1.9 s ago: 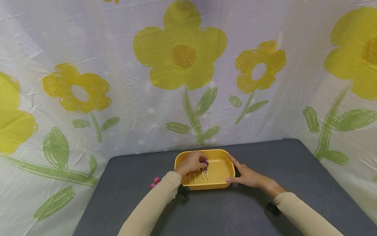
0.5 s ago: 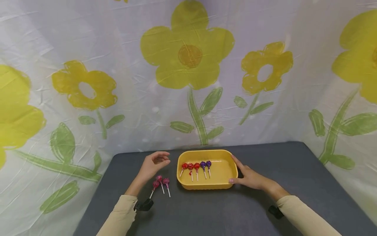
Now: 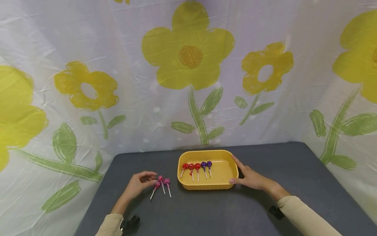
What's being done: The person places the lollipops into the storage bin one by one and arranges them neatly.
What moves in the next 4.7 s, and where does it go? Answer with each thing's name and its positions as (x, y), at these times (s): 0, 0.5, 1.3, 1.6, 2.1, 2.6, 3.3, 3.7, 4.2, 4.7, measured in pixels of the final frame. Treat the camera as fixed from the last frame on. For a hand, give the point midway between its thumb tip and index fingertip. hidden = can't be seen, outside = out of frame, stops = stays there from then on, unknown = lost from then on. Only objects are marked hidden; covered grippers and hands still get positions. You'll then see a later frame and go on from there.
pink lollipop: (157, 185) (157, 184) (157, 185) (156, 184) (155, 175) (160, 166) (176, 158) (183, 152) (191, 145) (200, 146)
left hand: (154, 178) (155, 183) (155, 184) (154, 182) (153, 174) (159, 165) (175, 157) (182, 151) (190, 144) (198, 145)

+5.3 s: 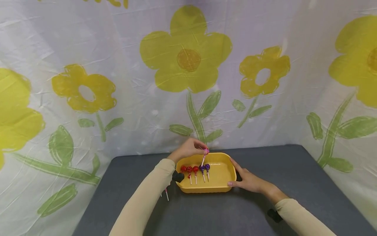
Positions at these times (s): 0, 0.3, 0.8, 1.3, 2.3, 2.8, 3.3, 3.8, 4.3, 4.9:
pink lollipop: (206, 151) (210, 153) (213, 157) (215, 158) (214, 163) (213, 164) (214, 164) stops
left hand: (204, 151) (207, 153) (212, 157) (213, 158) (211, 162) stops

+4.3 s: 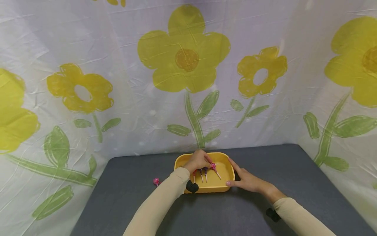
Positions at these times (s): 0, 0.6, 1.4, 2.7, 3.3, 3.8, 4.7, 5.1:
left hand: (208, 165) (210, 163) (211, 165) (210, 165) (208, 161) (206, 153) (172, 148) (158, 153)

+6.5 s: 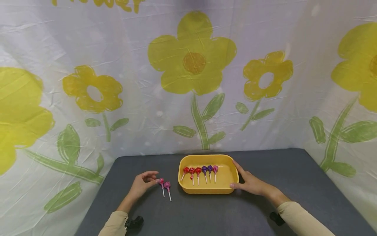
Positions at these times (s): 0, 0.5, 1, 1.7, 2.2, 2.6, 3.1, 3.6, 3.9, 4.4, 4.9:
pink lollipop: (161, 181) (162, 181) (161, 181) (162, 180) (162, 179) (162, 174) (169, 164) (184, 156) (192, 154) (205, 152) (209, 150)
left hand: (155, 177) (157, 180) (158, 180) (160, 180) (160, 178) (161, 174) (168, 164) (182, 155) (190, 154) (203, 152) (207, 149)

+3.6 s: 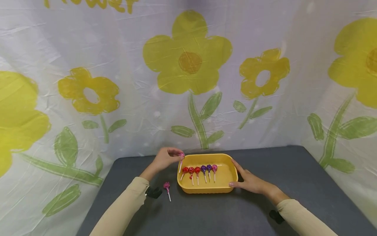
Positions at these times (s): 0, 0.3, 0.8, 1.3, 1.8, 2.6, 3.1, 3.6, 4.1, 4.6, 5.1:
pink lollipop: (182, 156) (191, 153) (203, 152) (208, 149) (212, 151) (218, 155) (219, 159) (219, 161) (220, 163) stops
left hand: (180, 155) (189, 153) (201, 152) (206, 148) (210, 150) (215, 154) (217, 158) (216, 160) (217, 163) stops

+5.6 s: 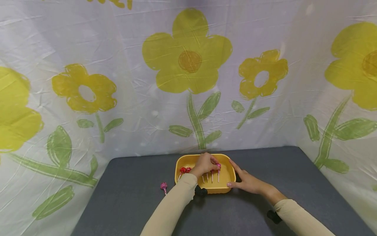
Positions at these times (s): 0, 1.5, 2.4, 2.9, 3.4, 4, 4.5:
left hand: (216, 166) (215, 166) (214, 161) (210, 162) (198, 159) (170, 167) (157, 176)

